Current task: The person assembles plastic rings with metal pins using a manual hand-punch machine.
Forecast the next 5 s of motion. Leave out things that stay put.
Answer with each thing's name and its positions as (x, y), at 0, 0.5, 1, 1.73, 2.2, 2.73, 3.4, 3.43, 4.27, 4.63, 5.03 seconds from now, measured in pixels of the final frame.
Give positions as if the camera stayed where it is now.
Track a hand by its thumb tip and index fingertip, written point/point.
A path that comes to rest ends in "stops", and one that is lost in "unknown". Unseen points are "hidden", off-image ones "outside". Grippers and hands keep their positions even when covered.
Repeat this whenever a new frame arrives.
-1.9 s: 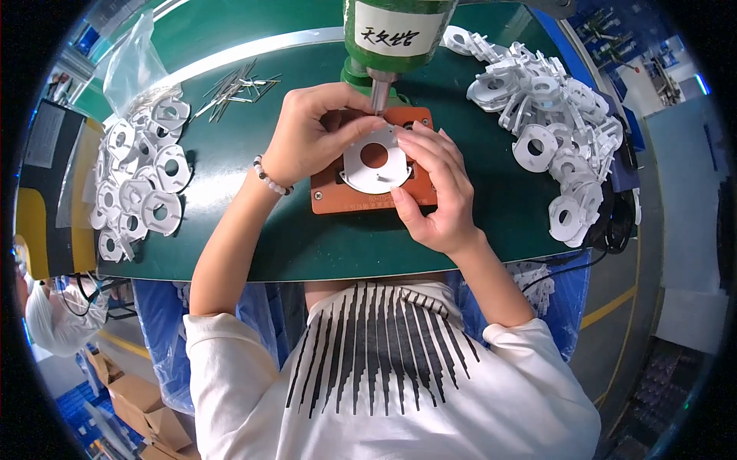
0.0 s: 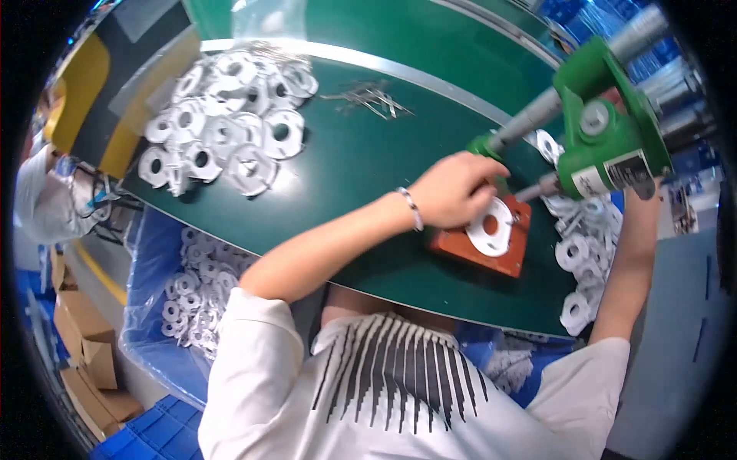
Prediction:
white plastic ring: (491, 227) (493, 229) (213, 201) (231, 195) stops
white plastic ring: (572, 253) (572, 253) (572, 253) (578, 267) (587, 267) (470, 234) stops
metal pin: hidden hidden hidden hidden hidden hidden hidden hidden hidden (392, 113) (453, 163)
left hand: (488, 191)/(501, 178) (491, 219)/(495, 203) (194, 181)/(183, 168) (193, 144)/(179, 121) (408, 131)/(429, 113) (413, 132)/(430, 109) (418, 138)/(433, 117) (417, 138)/(432, 116) (386, 120)/(381, 114) (391, 120)/(387, 113) (441, 159)/(447, 161)
right hand: (617, 131)/(614, 116) (604, 247)/(587, 257) (586, 293)/(573, 289) (579, 268)/(595, 264) (593, 262)/(603, 263) (486, 220)/(496, 213) (476, 249)/(476, 227) (476, 250)/(475, 228) (486, 268)/(502, 234) (486, 269)/(493, 236) (488, 267)/(486, 241)

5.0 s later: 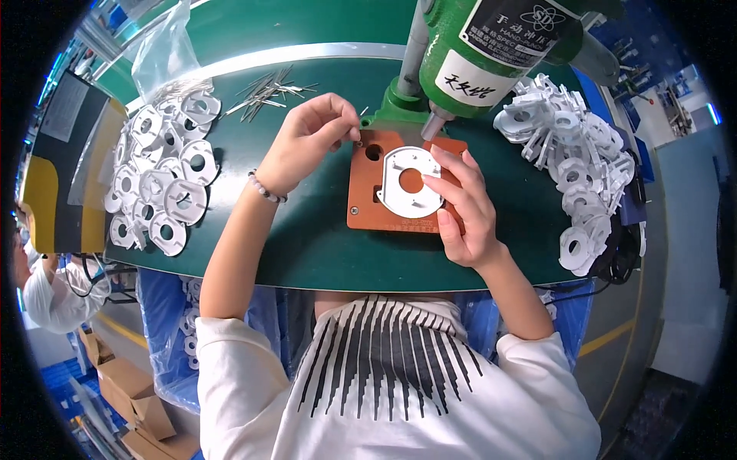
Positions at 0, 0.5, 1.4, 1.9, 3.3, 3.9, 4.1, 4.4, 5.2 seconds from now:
white plastic ring: (411, 182) (408, 182) (410, 184) (411, 183) (421, 177) (437, 174) (432, 178) (426, 181) (117, 107)
press lever with red knob: hidden hidden hidden hidden (569, 197) hidden outside (463, 41) (463, 41)
metal pin: (362, 115) (400, 122) (420, 145) (422, 144) hidden hidden hidden hidden hidden
left hand: (347, 116)/(355, 117) (384, 125)/(394, 116) (411, 153)/(416, 141) (409, 157)/(414, 145) (401, 145)/(407, 132) (400, 146)/(408, 132) (405, 150)/(421, 136) (417, 157)/(415, 149) (105, 110)/(102, 106)
right hand: (441, 208)/(426, 180) (438, 209)/(421, 193) (441, 212)/(423, 193) (446, 212)/(429, 187) (517, 263)/(520, 275) (625, 23)/(626, 10) (531, 36)/(533, 22) (566, 132)/(553, 143) (570, 233)/(561, 246)

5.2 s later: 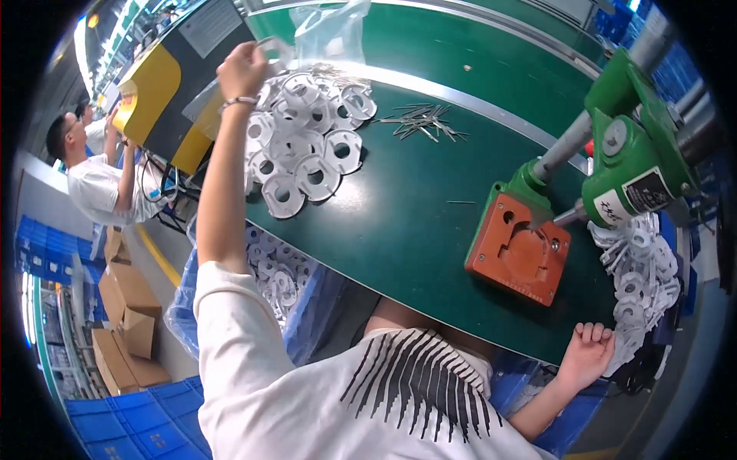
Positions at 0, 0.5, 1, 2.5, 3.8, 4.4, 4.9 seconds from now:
white plastic ring: hidden hidden (599, 259) (523, 247) (529, 249) (522, 250) (521, 249)
metal pin: (461, 202) (461, 202) (461, 202) (461, 202) (468, 198) (547, 199) (544, 222)
left hand: (263, 50)/(260, 45) (306, 38)/(306, 26) (443, 130)/(450, 126) (459, 152)/(469, 147) (458, 193)/(460, 187) (530, 188)/(531, 182) (528, 213)/(531, 204)
right hand: (612, 334)/(601, 342) (597, 289)/(605, 291) (603, 272)/(612, 272) (506, 288)/(519, 275) (545, 298)/(560, 289) (507, 283)/(523, 247) (509, 277)/(522, 247)

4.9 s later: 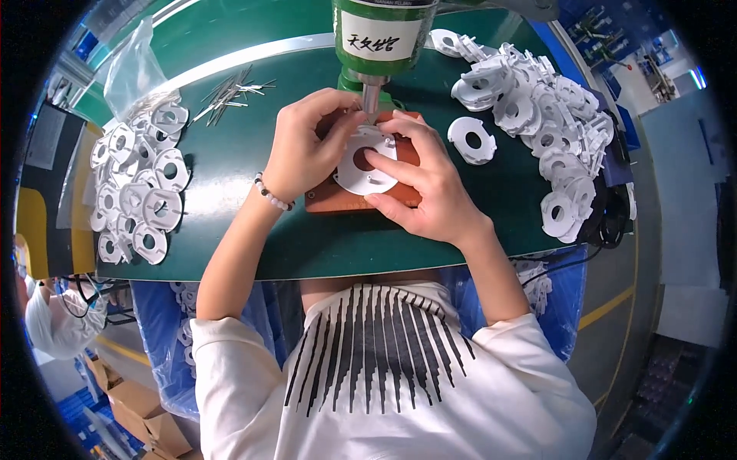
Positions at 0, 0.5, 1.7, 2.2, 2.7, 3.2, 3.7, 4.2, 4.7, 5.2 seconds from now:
white plastic ring: (366, 161) (367, 162) (374, 159) (374, 159) (374, 159) (382, 157) (197, 172) (183, 207) stops
white plastic ring: (472, 140) (472, 140) (472, 140) (472, 140) (472, 140) (472, 140) (472, 140) (469, 136) (450, 126) (414, 171)
press lever with red knob: hidden hidden hidden (542, 148) outside (411, 13) stops
left hand: (358, 119)/(356, 108) (356, 127)/(363, 116) (328, 125)/(357, 94) (335, 123)/(363, 89) (334, 119)/(363, 90) (376, 153)/(372, 118) (188, 172)/(172, 162) (181, 162)/(177, 134) (293, 118)/(307, 105) (301, 120)/(316, 106)

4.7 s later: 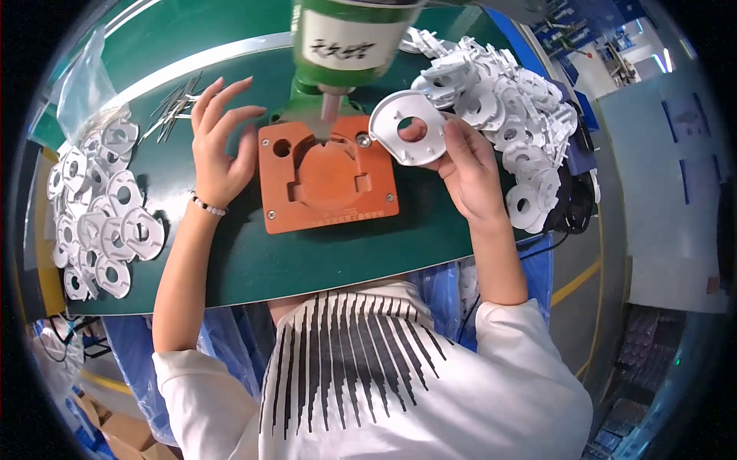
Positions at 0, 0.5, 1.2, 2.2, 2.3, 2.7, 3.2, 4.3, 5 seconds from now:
white plastic ring: (410, 129) (373, 180) (322, 169) stops
metal pin: hidden hidden hidden (192, 119) (192, 120) (193, 122) (211, 104) (211, 98) (214, 99)
left hand: (242, 129)/(256, 113) (250, 130)/(266, 114) (248, 134)/(269, 110) (187, 129)/(186, 114) (187, 129)/(186, 117) (183, 126)/(182, 121) (204, 102)/(203, 99) (205, 102)/(221, 94) (204, 109)/(217, 91)
right hand: (456, 120)/(417, 119) (351, 135)/(340, 128) (346, 212)/(329, 159) (465, 226)/(373, 150) (466, 222)/(375, 150) (446, 198)/(385, 154) (460, 163)/(406, 145) (474, 153)/(420, 139) (437, 150)/(403, 139)

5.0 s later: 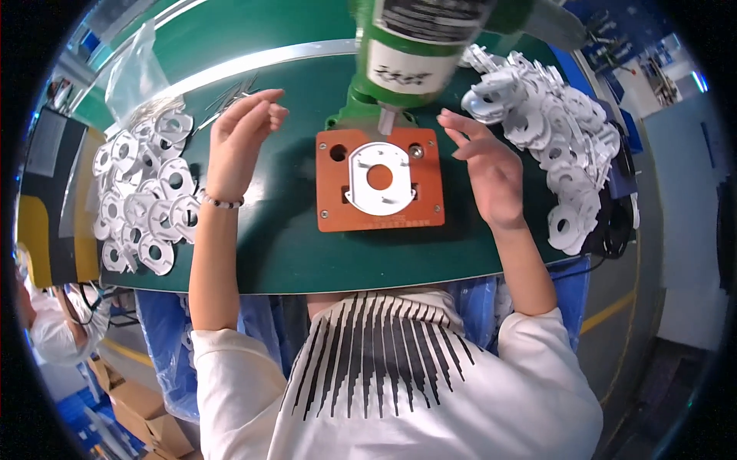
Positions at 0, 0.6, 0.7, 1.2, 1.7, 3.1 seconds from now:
metal pin: (276, 101) (370, 146) (375, 143) (373, 139) (375, 140) hidden
left hand: (267, 110)/(280, 94) (368, 150)/(370, 136) (370, 148)/(370, 132) (367, 142)/(369, 127) (370, 146)/(374, 132) (348, 142)/(367, 125)
right hand: (487, 171)/(457, 157) (409, 228)/(403, 170) (408, 227)/(403, 171) unknown

